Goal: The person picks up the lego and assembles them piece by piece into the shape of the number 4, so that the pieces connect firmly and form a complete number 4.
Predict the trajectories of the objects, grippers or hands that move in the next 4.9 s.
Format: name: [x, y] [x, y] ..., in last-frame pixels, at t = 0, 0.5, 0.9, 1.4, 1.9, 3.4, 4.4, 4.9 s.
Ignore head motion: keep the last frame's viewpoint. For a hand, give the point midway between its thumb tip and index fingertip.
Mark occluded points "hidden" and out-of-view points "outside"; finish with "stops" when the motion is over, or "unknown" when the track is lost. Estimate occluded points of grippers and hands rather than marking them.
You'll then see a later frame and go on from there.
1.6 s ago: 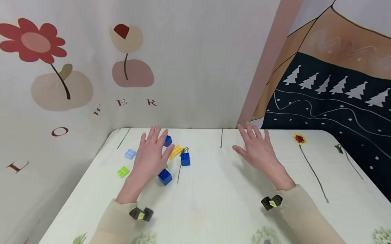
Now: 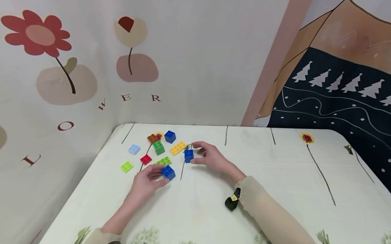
blue square brick: [189, 156] [189, 156] [190, 157] [197, 158] [210, 161] [219, 165] stops
blue square brick: [169, 173] [168, 173] [168, 173] [169, 173] [170, 173] [213, 158] [219, 157] [219, 158]
left hand: [161, 173] [164, 171] [164, 172] [164, 172] [164, 172] [207, 156] [214, 155] [215, 156]
right hand: [185, 153] [182, 156] [184, 157] [192, 157] [205, 160] [214, 165] stops

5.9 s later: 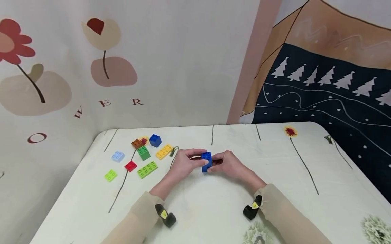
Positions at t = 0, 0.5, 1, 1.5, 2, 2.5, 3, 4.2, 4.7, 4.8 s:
long lime green plate: [147, 169] [147, 169] [147, 169] [147, 169] [147, 169] [147, 168] [147, 169] [156, 169] [176, 158] [178, 156]
left hand: [202, 157] [195, 154] [161, 156] [140, 162] [138, 168] [140, 170] [141, 170] [151, 171] [170, 160] [173, 158]

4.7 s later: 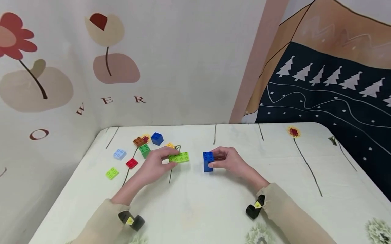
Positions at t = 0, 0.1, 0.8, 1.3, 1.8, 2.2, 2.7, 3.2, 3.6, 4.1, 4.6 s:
long lime green plate: [179, 158] [181, 156] [196, 152] [200, 153] [203, 155] stops
left hand: [172, 159] [176, 157] [190, 153] [195, 153] [199, 155] [199, 156] [200, 156] [200, 156] [199, 155] [168, 138] [165, 146]

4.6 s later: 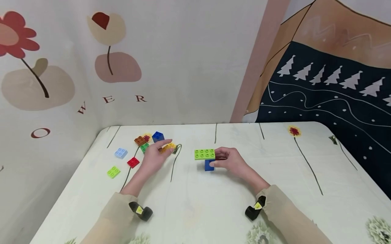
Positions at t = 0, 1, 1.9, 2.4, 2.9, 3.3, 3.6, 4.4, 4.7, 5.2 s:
long yellow plate: [169, 147] [174, 150] [174, 149] [181, 149] [192, 152] [194, 153] stops
left hand: [166, 145] [169, 150] [168, 149] [178, 150] [188, 153] [190, 154] [191, 154] [193, 153] stops

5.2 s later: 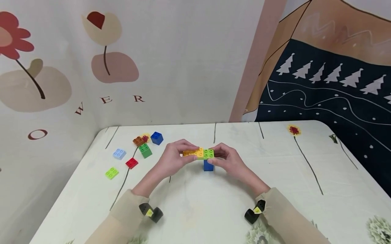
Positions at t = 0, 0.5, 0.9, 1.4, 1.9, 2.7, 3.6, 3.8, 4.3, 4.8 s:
left hand: [193, 153] [193, 154] [193, 153] [194, 152] [193, 152] [145, 140] [124, 152] [122, 153] [121, 158] [127, 163]

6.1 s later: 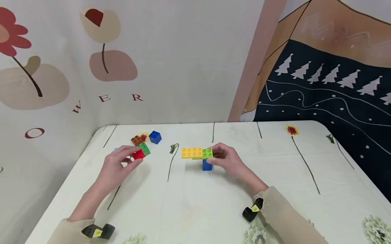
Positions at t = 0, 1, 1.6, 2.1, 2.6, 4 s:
small red plate: [138, 155] [181, 158] [187, 159] stops
left hand: [136, 157] [176, 155] [182, 152] [182, 152] [182, 153] [183, 150]

